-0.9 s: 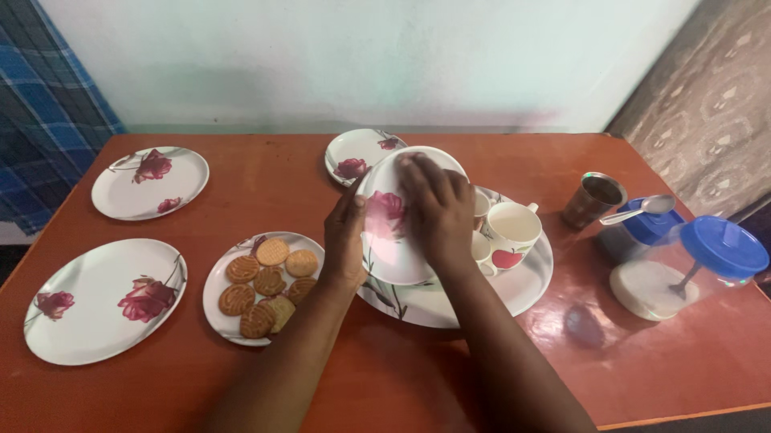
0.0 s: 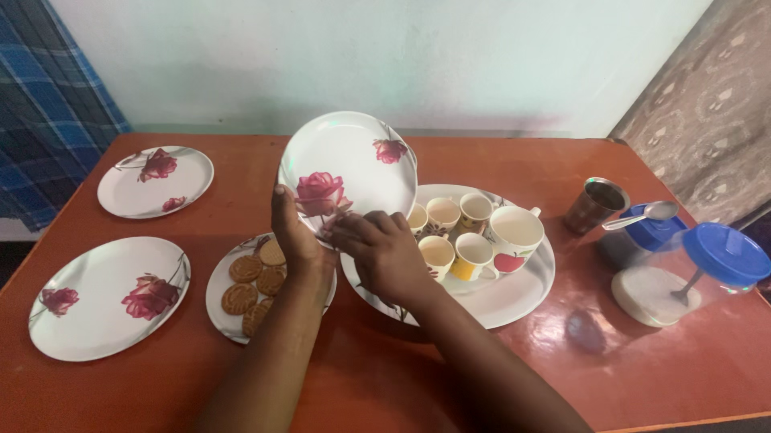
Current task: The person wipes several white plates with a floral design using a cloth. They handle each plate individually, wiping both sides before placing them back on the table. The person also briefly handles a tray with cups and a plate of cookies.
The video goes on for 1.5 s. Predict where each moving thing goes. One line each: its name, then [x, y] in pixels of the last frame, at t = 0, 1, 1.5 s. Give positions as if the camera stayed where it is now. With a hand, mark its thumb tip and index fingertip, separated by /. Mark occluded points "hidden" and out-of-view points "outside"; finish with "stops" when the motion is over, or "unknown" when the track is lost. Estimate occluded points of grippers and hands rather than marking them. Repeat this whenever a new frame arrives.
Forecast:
small white plate with rose design: [349, 176] [373, 141] [374, 151]
brown patterned cloth: [337, 226] [451, 164] [436, 168]
left hand: [274, 190]/[305, 184] [330, 140]/[330, 132] [334, 148]/[328, 143]
right hand: [352, 250]/[330, 233] [442, 143]/[424, 141] [427, 146]/[419, 154]

